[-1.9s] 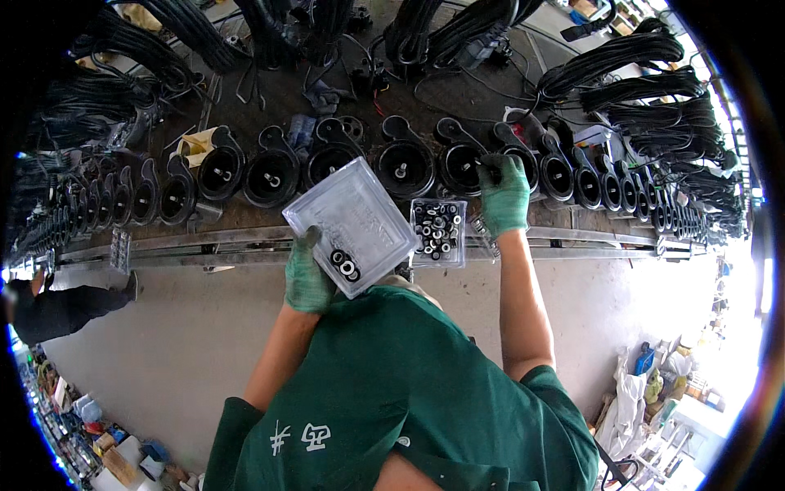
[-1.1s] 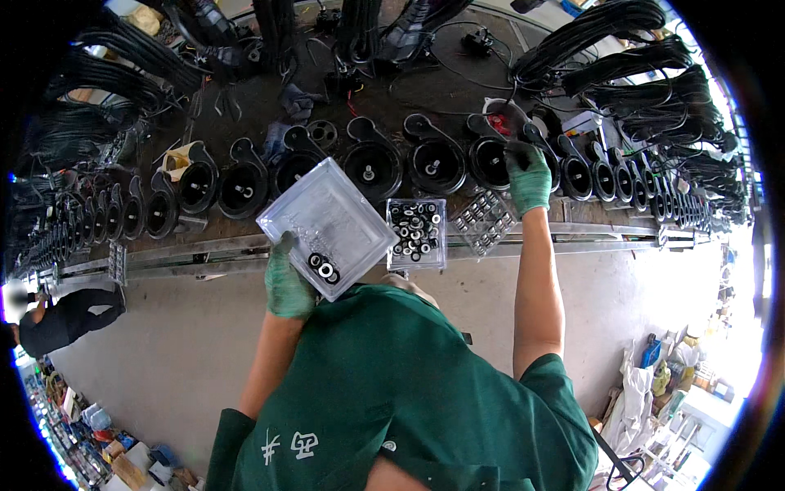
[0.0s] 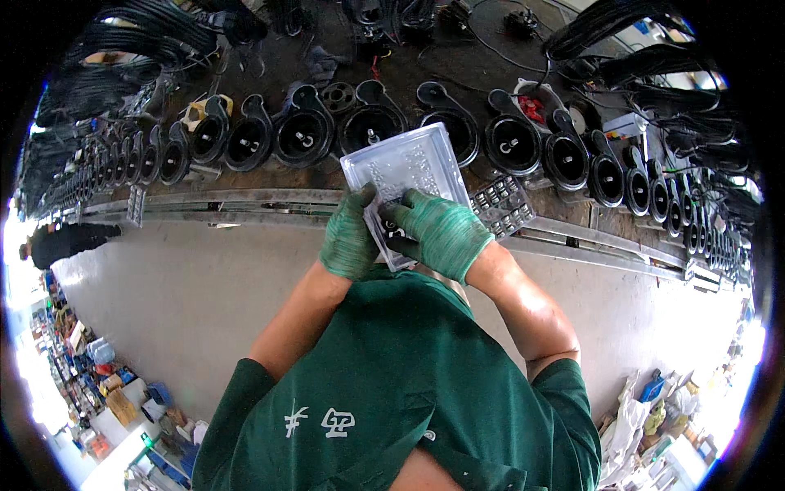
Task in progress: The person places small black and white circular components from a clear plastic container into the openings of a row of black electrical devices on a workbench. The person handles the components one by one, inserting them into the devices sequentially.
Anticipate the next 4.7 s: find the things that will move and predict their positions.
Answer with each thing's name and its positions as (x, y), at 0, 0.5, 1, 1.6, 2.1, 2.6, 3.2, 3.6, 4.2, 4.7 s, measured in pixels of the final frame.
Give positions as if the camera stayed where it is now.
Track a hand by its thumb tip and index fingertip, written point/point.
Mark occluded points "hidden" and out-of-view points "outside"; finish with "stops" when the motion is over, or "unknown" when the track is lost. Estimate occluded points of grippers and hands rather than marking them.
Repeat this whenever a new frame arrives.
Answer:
clear plastic tray: (405, 184) (403, 189) (451, 189) (540, 192) (560, 205) (579, 213) (593, 217) (600, 219) (635, 231) (590, 241)
small black and white ring: hidden hidden hidden hidden (506, 231) (529, 237) hidden hidden hidden hidden
small black and white ring: hidden hidden hidden hidden (519, 243) (540, 246) (561, 257) (565, 254) hidden hidden
left hand: (367, 186)/(393, 179) (371, 186)/(399, 180) (399, 184)/(416, 172) (488, 185)/(503, 178) (503, 187)/(494, 176) (529, 198)/(512, 183) (555, 204)/(544, 188) (560, 208)/(544, 188) (597, 223)/(585, 205) (558, 232)/(552, 225)
right hand: (398, 243)/(388, 212) (532, 185)/(529, 175) (568, 156)/(568, 153) (508, 251)/(496, 226) (611, 174)/(610, 163) (606, 185)/(605, 168) (607, 231)/(610, 217) (634, 192)/(635, 187) (604, 267)/(598, 256) (653, 195)/(655, 189)

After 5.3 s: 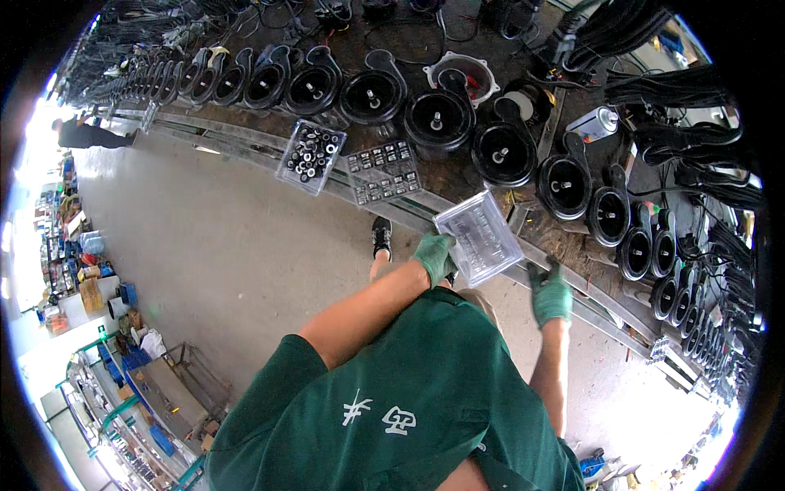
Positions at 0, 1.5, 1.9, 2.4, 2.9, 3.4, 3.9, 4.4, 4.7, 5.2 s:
clear plastic tray: (480, 238) (492, 225) (492, 225) (492, 225) (492, 225) hidden hidden hidden hidden hidden
clear plastic tray full of black and white rings: (312, 156) (302, 171) (281, 168) (287, 173) (460, 240) (493, 232) (492, 229) (514, 254) (544, 259) (562, 273)
left hand: (460, 234)/(465, 226) (300, 196)/(296, 186) (288, 181)/(299, 163) (274, 179)/(288, 165) (402, 227)/(423, 219) (465, 210)/(450, 210) (463, 204)/(453, 181) (475, 223)/(482, 212) (495, 244)/(514, 232) (518, 257)/(540, 249)
right hand: (537, 265)/(552, 253) (358, 208)/(360, 189) (316, 186)/(321, 188) (314, 189)/(329, 168) (475, 264)/(485, 251) (516, 251)/(519, 249) (507, 249)/(514, 245) (519, 277)/(521, 269) (555, 286)/(567, 270) (556, 293)/(569, 273)

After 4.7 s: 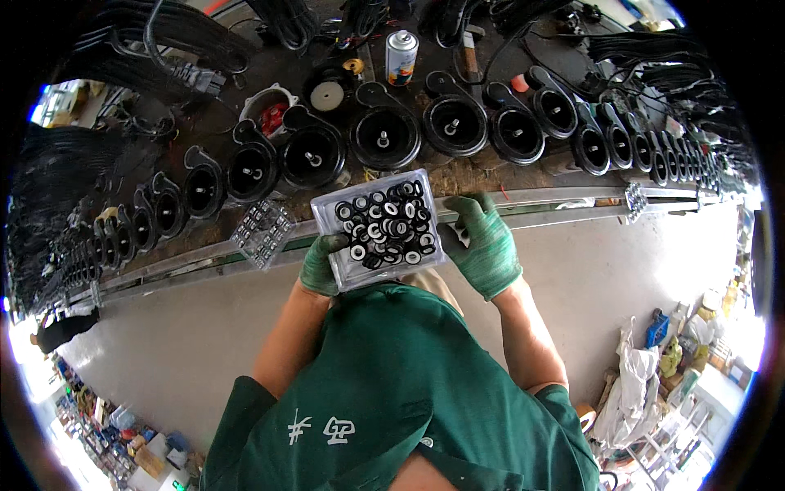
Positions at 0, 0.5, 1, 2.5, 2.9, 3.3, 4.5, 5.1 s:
clear plastic tray full of black and white rings: (379, 228) (400, 235) (464, 223) (484, 217) (497, 216) (510, 221) (535, 212) (546, 209)
left hand: (346, 240)/(374, 211) (366, 240)/(403, 209) (443, 242)/(443, 201) (473, 235)/(481, 194) (481, 243)/(469, 199) (503, 253)/(482, 209) (528, 238)/(509, 198) (541, 231)/(521, 195)
right hand: (439, 232)/(442, 209) (444, 238)/(441, 212) (509, 200)/(500, 185) (509, 221)/(506, 199) (547, 197)/(545, 180) (549, 110)/(546, 102) (583, 136)/(580, 126) (582, 156)/(574, 138)

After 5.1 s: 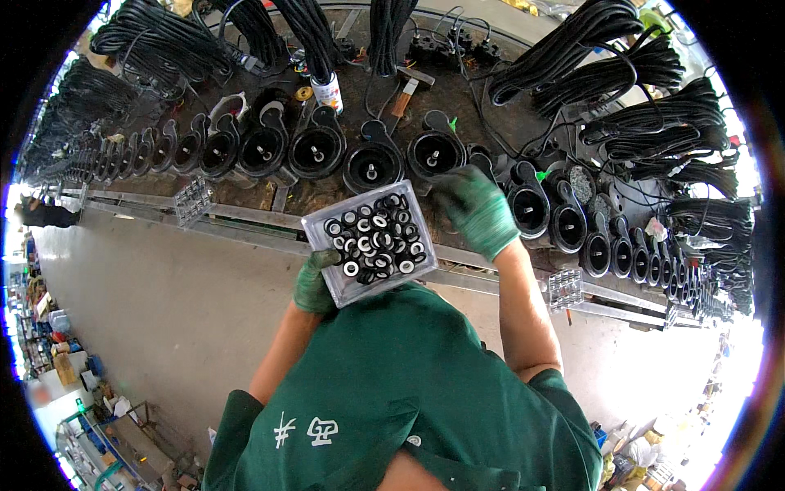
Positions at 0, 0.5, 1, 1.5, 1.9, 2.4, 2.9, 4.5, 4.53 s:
clear plastic tray full of black and white rings: (370, 243) (386, 244) (411, 251) (434, 258) (443, 255) (448, 264) (475, 263) (541, 289) (542, 289)
left hand: (339, 256)/(358, 225) (355, 256)/(373, 227) (380, 263)/(395, 230) (408, 272)/(417, 240) (425, 267)/(436, 236) (425, 268)/(447, 246) (451, 276)/(461, 245) (531, 298)/(527, 271) (532, 299)/(529, 271)
right hand: (445, 201)/(440, 180) (431, 220)/(425, 200) (525, 206)/(530, 199) (525, 227)/(524, 213) (462, 268)/(468, 246) (467, 279)/(478, 264) (571, 226)/(572, 221) (591, 252)/(590, 240) (592, 253)/(591, 241)

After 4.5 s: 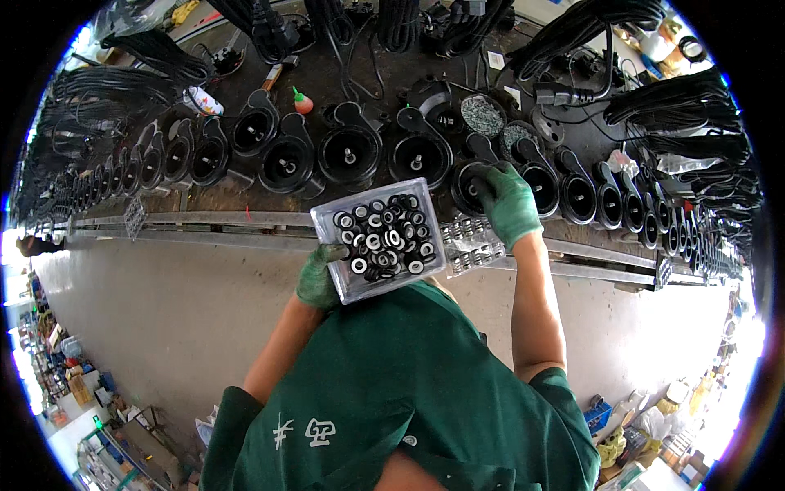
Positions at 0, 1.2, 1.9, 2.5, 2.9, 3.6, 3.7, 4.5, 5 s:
clear plastic tray full of black and white rings: (379, 241) (423, 248) (431, 270) (485, 247) (550, 245) (584, 251) (582, 250) (577, 258) (576, 261)
left hand: (347, 252)/(367, 222) (385, 261)/(399, 228) (403, 278)/(427, 243) (456, 266)/(459, 227) (529, 258)/(520, 224) (568, 261)/(557, 227) (566, 260)/(555, 227) (557, 268)/(547, 239) (561, 267)/(562, 243)
right hand: (474, 188)/(469, 172) (532, 207)/(530, 193) (476, 267)/(478, 254) (572, 192)/(569, 182) (580, 224)/(574, 209) (586, 256)/(579, 243) (587, 257)/(581, 245) (598, 198)/(596, 188) (587, 264)/(580, 252)

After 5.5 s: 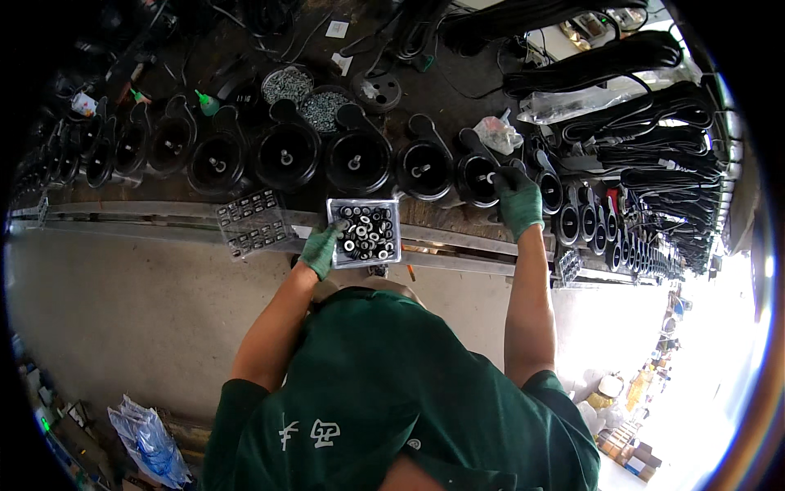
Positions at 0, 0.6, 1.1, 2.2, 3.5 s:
clear plastic tray full of black and white rings: (364, 232) (392, 233) stops
left hand: (344, 222)/(343, 214) (378, 241)/(379, 225) (331, 221)/(333, 211) (330, 236)/(328, 220) (293, 184)/(302, 181)
right hand: (492, 179)/(493, 175) (447, 227)/(429, 212) (376, 261)/(369, 223) (403, 258)/(355, 246) (398, 265)/(360, 232)

